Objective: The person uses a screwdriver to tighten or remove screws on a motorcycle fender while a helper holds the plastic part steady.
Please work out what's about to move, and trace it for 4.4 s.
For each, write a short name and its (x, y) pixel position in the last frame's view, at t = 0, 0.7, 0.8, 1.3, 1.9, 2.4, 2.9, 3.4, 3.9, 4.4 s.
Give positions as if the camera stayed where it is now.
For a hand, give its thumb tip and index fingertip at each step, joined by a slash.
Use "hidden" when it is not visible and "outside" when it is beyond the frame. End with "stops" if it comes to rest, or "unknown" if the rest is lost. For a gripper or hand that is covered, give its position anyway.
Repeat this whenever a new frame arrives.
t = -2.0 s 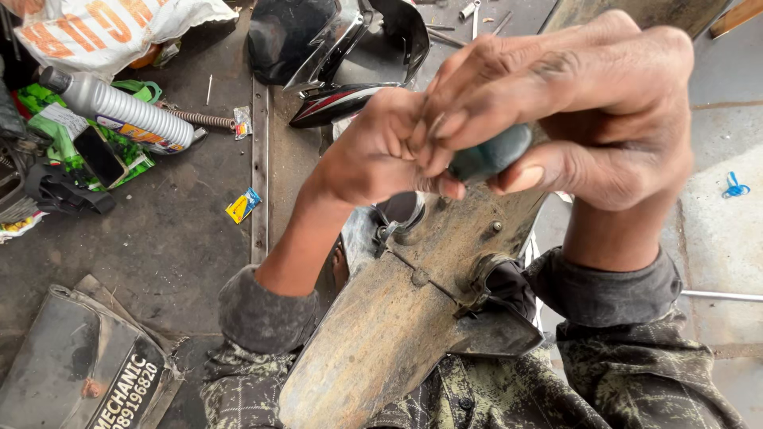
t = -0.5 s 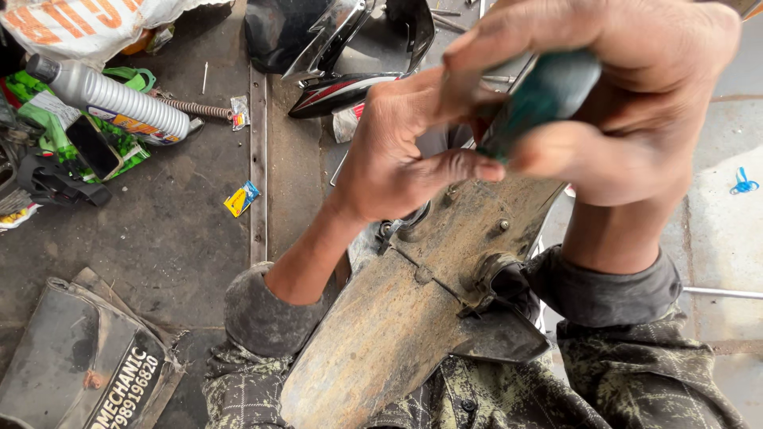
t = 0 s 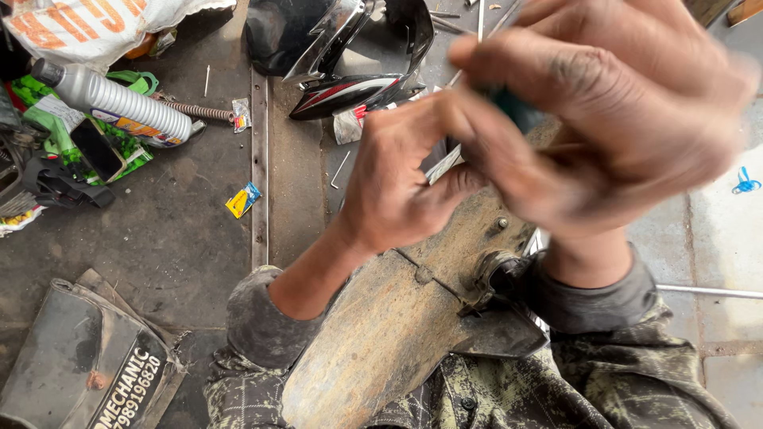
green-handled screwdriver: (507, 110) (516, 148) (514, 154) (522, 70) hidden hidden hidden hidden hidden hidden
left hand: (490, 178)/(486, 142) (493, 160)/(487, 154) (486, 177)/(492, 156) (530, 154)/(516, 112) (514, 144)/(505, 106) (485, 153)/(494, 128) (496, 85)/(512, 76) (466, 66)/(473, 100) (481, 114)/(475, 92) (478, 109)/(481, 103)
right hand: (455, 89)/(476, 49) (533, 150)/(496, 146) (547, 183)/(513, 187) (477, 64)/(490, 40) (528, 78)/(468, 115) (532, 44)/(511, 123) (500, 12)/(457, 37) (452, 19)/(429, 62) (468, 40)/(445, 74) (436, 7)/(428, 42)

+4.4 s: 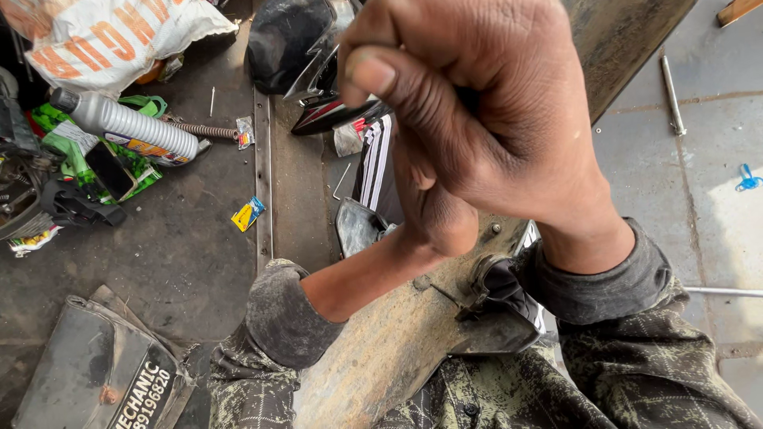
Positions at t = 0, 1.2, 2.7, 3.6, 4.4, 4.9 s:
green-handled screwdriver: hidden hidden hidden (611, 172) (649, 173) (629, 178)
left hand: (453, 134)/(458, 125) (435, 149)/(462, 168) (522, 184)/(556, 172) (585, 178)/(640, 169) (611, 173)/(647, 157) (604, 134)/(624, 125)
right hand: (371, 78)/(374, 102) (408, 67)/(441, 141) (592, 87)/(599, 168) (671, 128)/(685, 195) (733, 155)/outside outside/(746, 153)

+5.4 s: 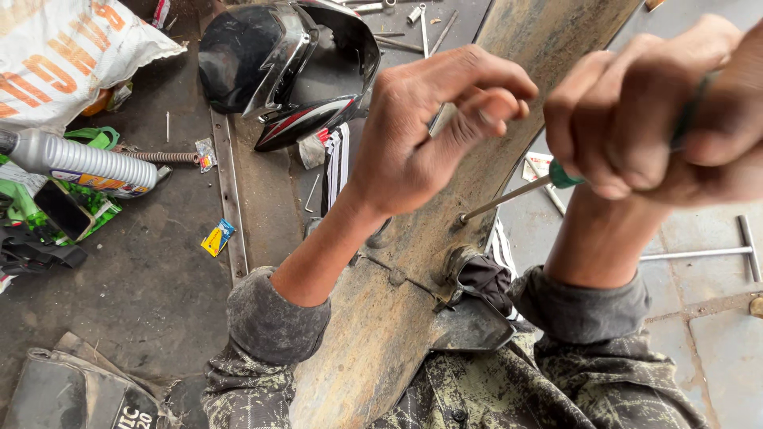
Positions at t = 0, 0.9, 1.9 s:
green-handled screwdriver: (570, 173) (612, 193) (624, 173)
left hand: (509, 114)/(525, 103) (507, 128)/(511, 131) (510, 182)/(526, 182)
right hand: (698, 138)/(675, 145) (735, 166)/(664, 166) (596, 157)/(678, 72)

